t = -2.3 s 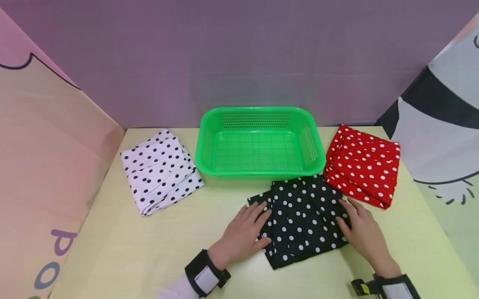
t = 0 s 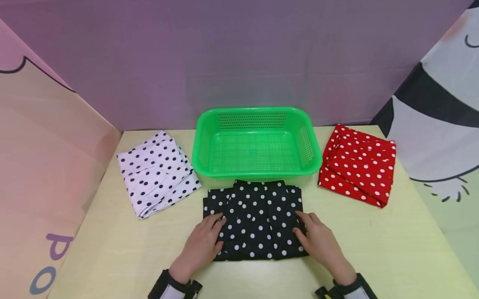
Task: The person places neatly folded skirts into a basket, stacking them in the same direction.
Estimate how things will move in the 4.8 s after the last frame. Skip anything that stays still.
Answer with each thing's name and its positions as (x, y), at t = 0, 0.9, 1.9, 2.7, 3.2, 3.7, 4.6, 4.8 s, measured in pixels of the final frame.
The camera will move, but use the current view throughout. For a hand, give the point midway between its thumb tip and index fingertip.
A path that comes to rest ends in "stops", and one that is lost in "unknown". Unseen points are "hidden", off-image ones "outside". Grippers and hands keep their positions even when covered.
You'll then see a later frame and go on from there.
black skirt with white polka dots: (254, 221) (254, 221) (255, 220) (256, 223) (259, 222) (260, 216) (261, 205) (260, 206)
left hand: (226, 230) (213, 217) (215, 218) (216, 222) (217, 225) (217, 220) (219, 211) (218, 212)
right hand: (296, 221) (296, 209) (297, 212) (297, 216) (301, 215) (304, 210) (306, 197) (307, 197)

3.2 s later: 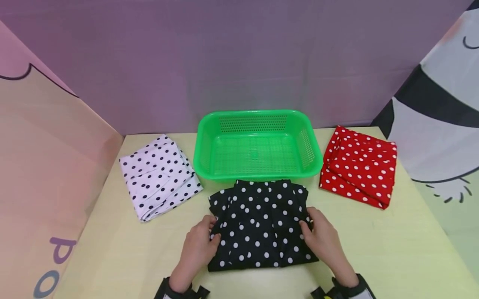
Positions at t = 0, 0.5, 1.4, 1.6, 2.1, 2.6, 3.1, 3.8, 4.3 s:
black skirt with white polka dots: (260, 224) (261, 218) (262, 207) (262, 208) (262, 196) (260, 178) (257, 157) (257, 138) (254, 138)
left hand: (219, 227) (219, 222) (221, 214) (220, 215) (219, 202) (218, 184) (217, 159) (219, 138) (219, 142)
right hand: (303, 217) (306, 212) (307, 198) (308, 199) (307, 188) (303, 172) (300, 151) (296, 130) (289, 127)

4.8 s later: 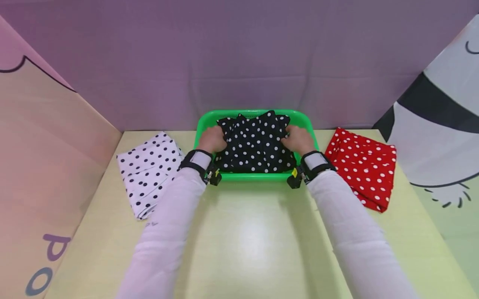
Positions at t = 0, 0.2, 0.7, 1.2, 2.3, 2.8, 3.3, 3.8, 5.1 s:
left hand: (222, 143) (223, 144) (226, 145) (222, 147) (220, 150) (214, 162) (209, 182) (205, 199) (167, 179)
right hand: (286, 135) (285, 137) (285, 144) (287, 147) (285, 147) (287, 159) (292, 179) (297, 195) (273, 208)

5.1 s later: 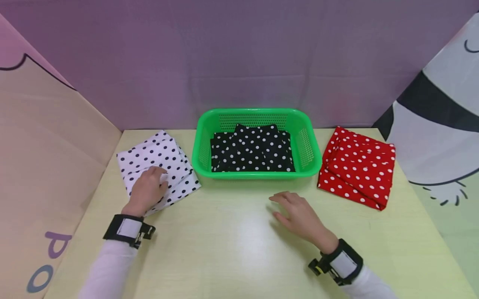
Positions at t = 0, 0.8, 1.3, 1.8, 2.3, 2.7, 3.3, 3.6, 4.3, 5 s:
white skirt with black polka dots: (157, 173) (158, 173) (160, 180) (166, 192) (174, 203) (183, 210) (197, 217) (205, 219) (220, 221) (235, 222)
left hand: (167, 177) (157, 172) (159, 178) (162, 190) (170, 203) (178, 210) (192, 221) (198, 224) (192, 221) (208, 229)
right hand: (272, 206) (265, 214) (263, 217) (258, 218) (249, 219) (240, 222) (229, 226) (235, 227) (248, 226) (265, 224)

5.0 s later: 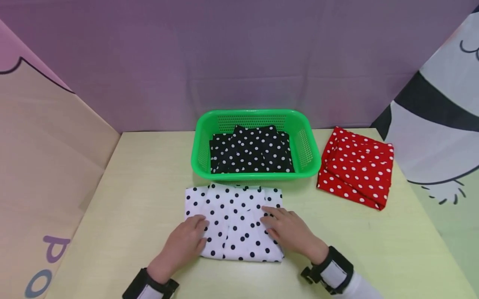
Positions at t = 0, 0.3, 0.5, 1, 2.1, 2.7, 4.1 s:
white skirt with black polka dots: (234, 223) (242, 222) (245, 221) (252, 220) (257, 220) stops
left hand: (208, 230) (215, 232) (219, 233) (227, 233) (231, 220) (221, 210) (221, 211)
right hand: (265, 224) (271, 224) (275, 223) (282, 221) (287, 216) (295, 206) (296, 210)

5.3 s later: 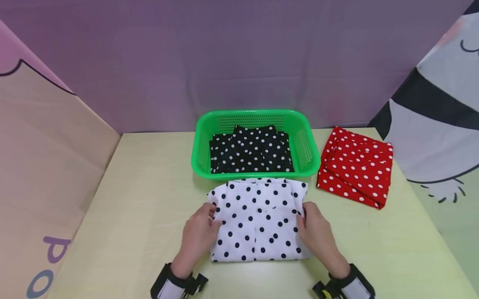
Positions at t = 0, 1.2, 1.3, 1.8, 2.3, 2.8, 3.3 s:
white skirt with black polka dots: (259, 220) (258, 199) (258, 195) (257, 179) (258, 160) (257, 144) (255, 137)
left hand: (219, 216) (219, 195) (218, 192) (218, 175) (218, 156) (218, 140) (219, 133)
right hand: (300, 213) (300, 191) (299, 189) (299, 170) (298, 152) (297, 134) (292, 128)

